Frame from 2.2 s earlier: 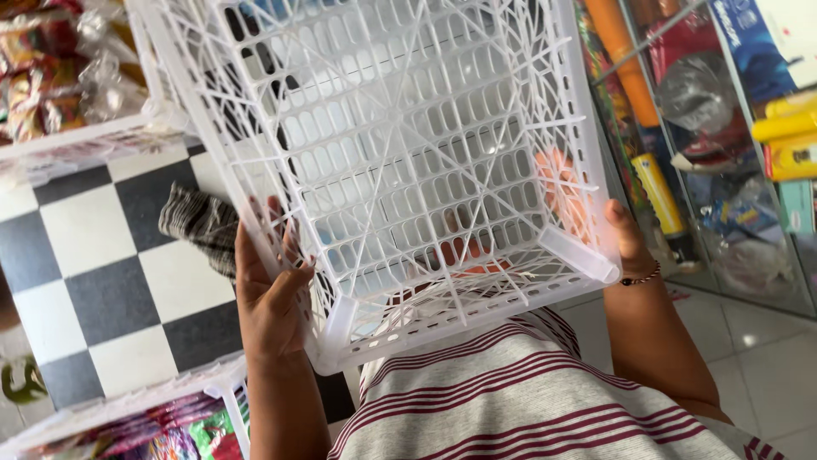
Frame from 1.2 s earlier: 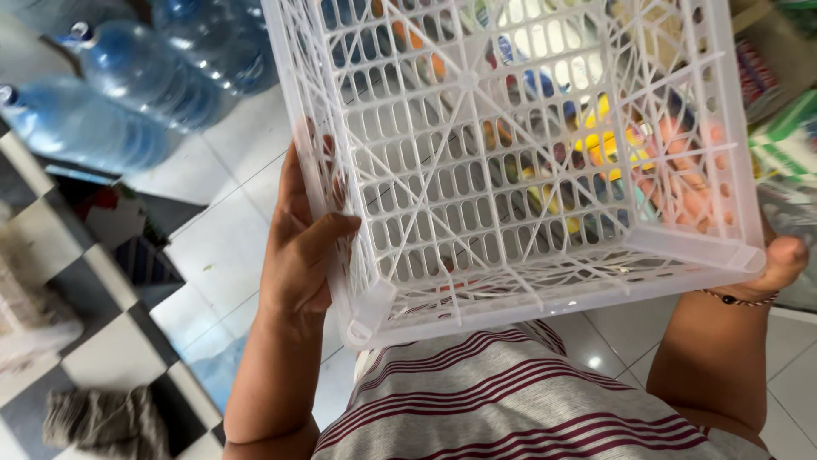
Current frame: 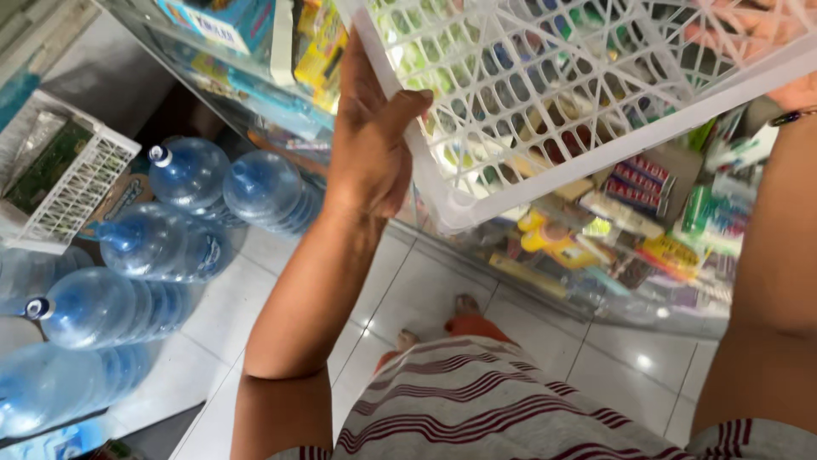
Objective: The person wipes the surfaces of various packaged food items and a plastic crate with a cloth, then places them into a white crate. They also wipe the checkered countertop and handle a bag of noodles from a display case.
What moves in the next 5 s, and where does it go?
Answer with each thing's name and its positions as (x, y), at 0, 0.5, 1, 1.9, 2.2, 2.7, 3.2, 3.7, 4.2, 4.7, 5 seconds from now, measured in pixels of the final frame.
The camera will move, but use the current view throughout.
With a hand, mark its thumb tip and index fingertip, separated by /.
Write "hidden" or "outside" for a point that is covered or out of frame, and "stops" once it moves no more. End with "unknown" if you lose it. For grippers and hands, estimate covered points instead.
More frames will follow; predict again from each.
empty white plastic crate: (574, 51) outside outside outside outside outside hidden hidden hidden hidden hidden
left hand: (422, 106)/(374, 12) (493, 18)/outside outside (653, 30)/outside (644, 70)/(562, 10) (509, 242)/(418, 205) outside outside outside outside outside

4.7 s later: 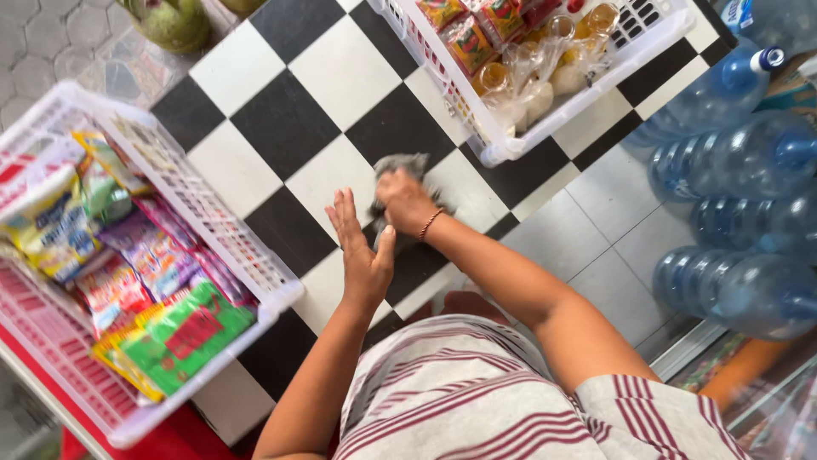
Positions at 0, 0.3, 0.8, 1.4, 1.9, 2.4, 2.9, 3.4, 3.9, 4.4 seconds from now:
grey checked cloth: (406, 183) (442, 149) (576, 178) (696, 38) (702, 48) (707, 57) (713, 65) stops
white crate of seasoning packets: (523, 45) (523, 45) (523, 45) (523, 45) outside outside (394, 28) (288, 101) (291, 101) (274, 110)
left hand: (391, 231)/(349, 192) (385, 222)/(347, 180) (403, 189)/(370, 151) (456, 183)/(435, 155) (436, 67)/(398, 53) (448, 54)/(410, 16) (342, 120)/(301, 73) (247, 177)/(200, 150) (251, 176)/(206, 152) (237, 299)/(201, 275)
right hand: (387, 204)/(379, 193) (435, 150)/(423, 128) (573, 192)/(559, 176) (692, 36)/outside outside outside (507, 16)/outside (393, 66)/(361, 19) (389, 71)/(361, 25) (341, 155)/(320, 128)

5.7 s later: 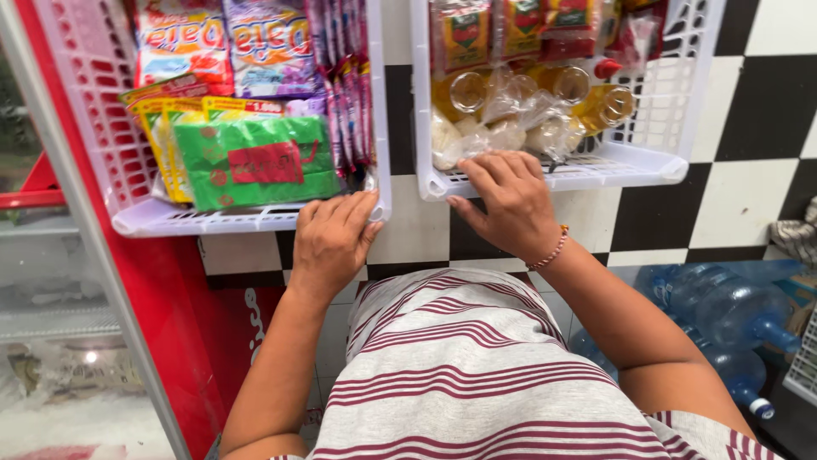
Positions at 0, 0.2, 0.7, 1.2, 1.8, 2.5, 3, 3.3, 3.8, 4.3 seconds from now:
grey checked cloth: (798, 234) (798, 234) (798, 234) (798, 234) (798, 234) (798, 234) (798, 234) (798, 234) (798, 234) (795, 209)
white crate of seasoning packets: (555, 57) (553, 63) (556, 69) (551, 71) (557, 81) (538, 84) (523, 58) (496, 38) (456, 21) (456, 21)
left hand: (379, 224)/(371, 192) (382, 225)/(374, 193) (384, 225)/(374, 193) (395, 214)/(383, 170) (396, 213)/(385, 169) (390, 220)/(381, 176) (415, 145)/(383, 79) (404, 122)/(376, 56) (483, 146)/(482, 86) (683, 258)/(724, 258)
right hand: (449, 200)/(462, 162) (456, 206)/(466, 175) (465, 211)/(471, 189) (430, 214)/(441, 178) (424, 215)/(440, 180) (405, 220)/(419, 182) (648, 50)/(692, 26) (649, 41)/(659, 10) (706, 182)/(731, 173) outside

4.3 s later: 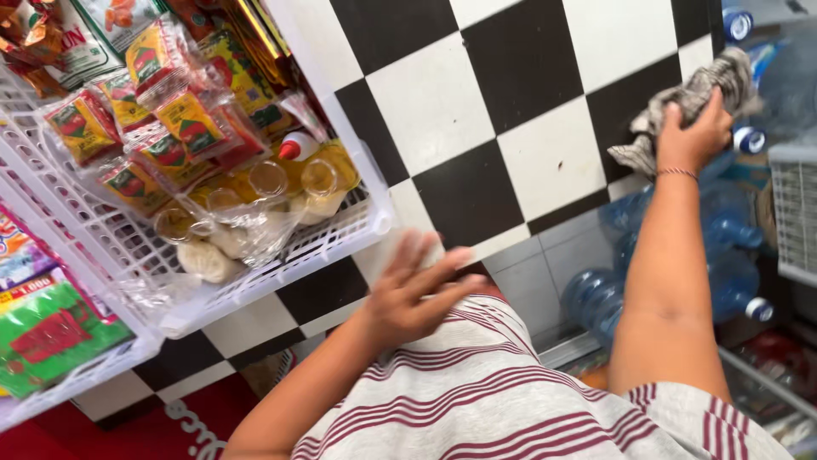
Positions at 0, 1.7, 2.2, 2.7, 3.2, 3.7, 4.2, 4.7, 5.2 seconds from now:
grey checked cloth: (683, 112) outside (639, 117) (446, 157) (327, 304) (387, 258) (448, 227) (503, 184) (456, 125)
left hand: (451, 282)/(473, 275) (486, 150)/(486, 110) (523, 232)/(542, 201) (516, 313)/(545, 302) (479, 364)/(507, 362) (439, 321)/(450, 296) (478, 253)/(487, 216) (538, 202)/(543, 166) (560, 159)/(555, 109)
right hand: (669, 97)/(728, 71) outside (595, 125)/(638, 95) (426, 224)/(423, 187) (337, 343)/(326, 341) (406, 284)/(400, 261) (480, 282)/(490, 248) (594, 289)/(608, 262) (651, 300)/(663, 278)

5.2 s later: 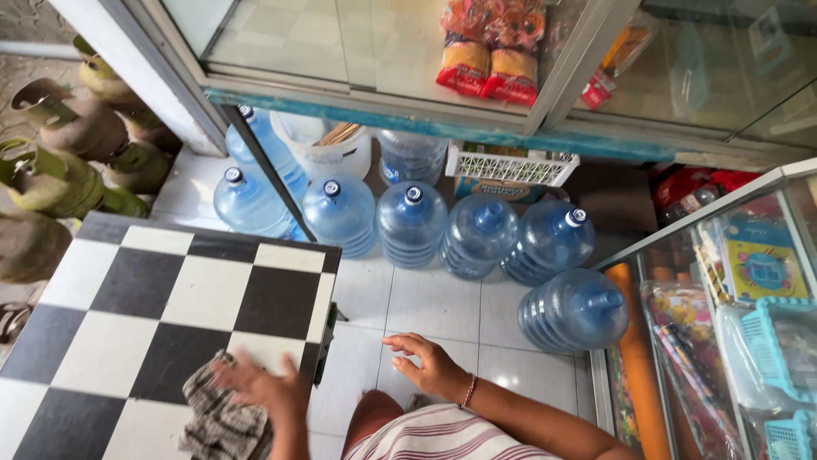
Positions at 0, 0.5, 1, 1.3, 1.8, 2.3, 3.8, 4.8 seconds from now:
sliding glass cabinet door: (447, 45) (447, 45) (447, 45) (447, 45) outside outside outside outside
left hand: (286, 355)/(233, 351) (402, 246)/(384, 214) (395, 155)/(386, 121) (428, 112)/(424, 76) (451, 57)/(451, 13) (457, 40)/outside (407, 51)/(392, 6) (399, 29)/outside
right hand: (395, 362)/(384, 343) (423, 266)/(422, 239) (421, 172)/(424, 147) (473, 100)/(485, 68) (498, 33)/outside (493, 32)/outside (468, 45)/(517, 27) (372, 15)/outside

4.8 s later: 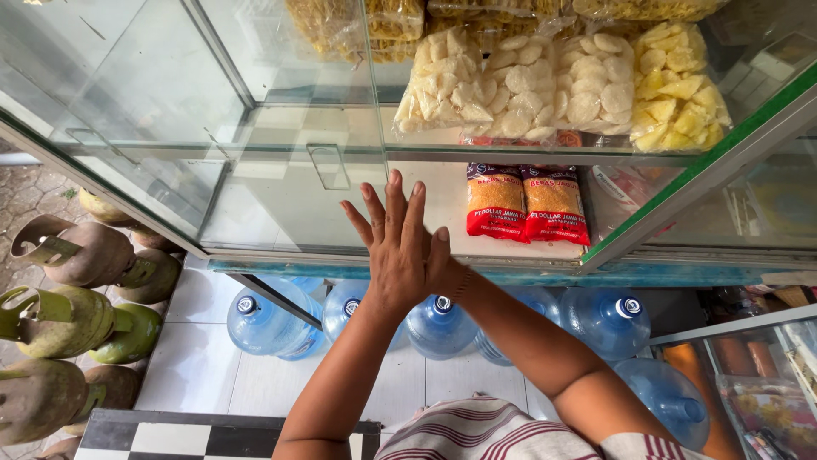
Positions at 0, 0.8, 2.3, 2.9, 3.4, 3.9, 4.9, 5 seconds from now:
dried noodle pack with round logo: hidden hidden (540, 194) (515, 227) (530, 221) hidden hidden hidden
dried noodle pack with red label: hidden hidden hidden hidden (588, 55) (595, 257) (472, 390) (437, 405)
left hand: (439, 227)/(414, 185) (493, 165)/(488, 94) (467, 229)/(497, 203) (456, 255)/(477, 226) (480, 229)/(502, 202) (492, 264)/(535, 258) (434, 428)/(397, 380) (414, 438)/(373, 400)
right hand: (409, 233)/(391, 181) (634, 2)/outside unknown

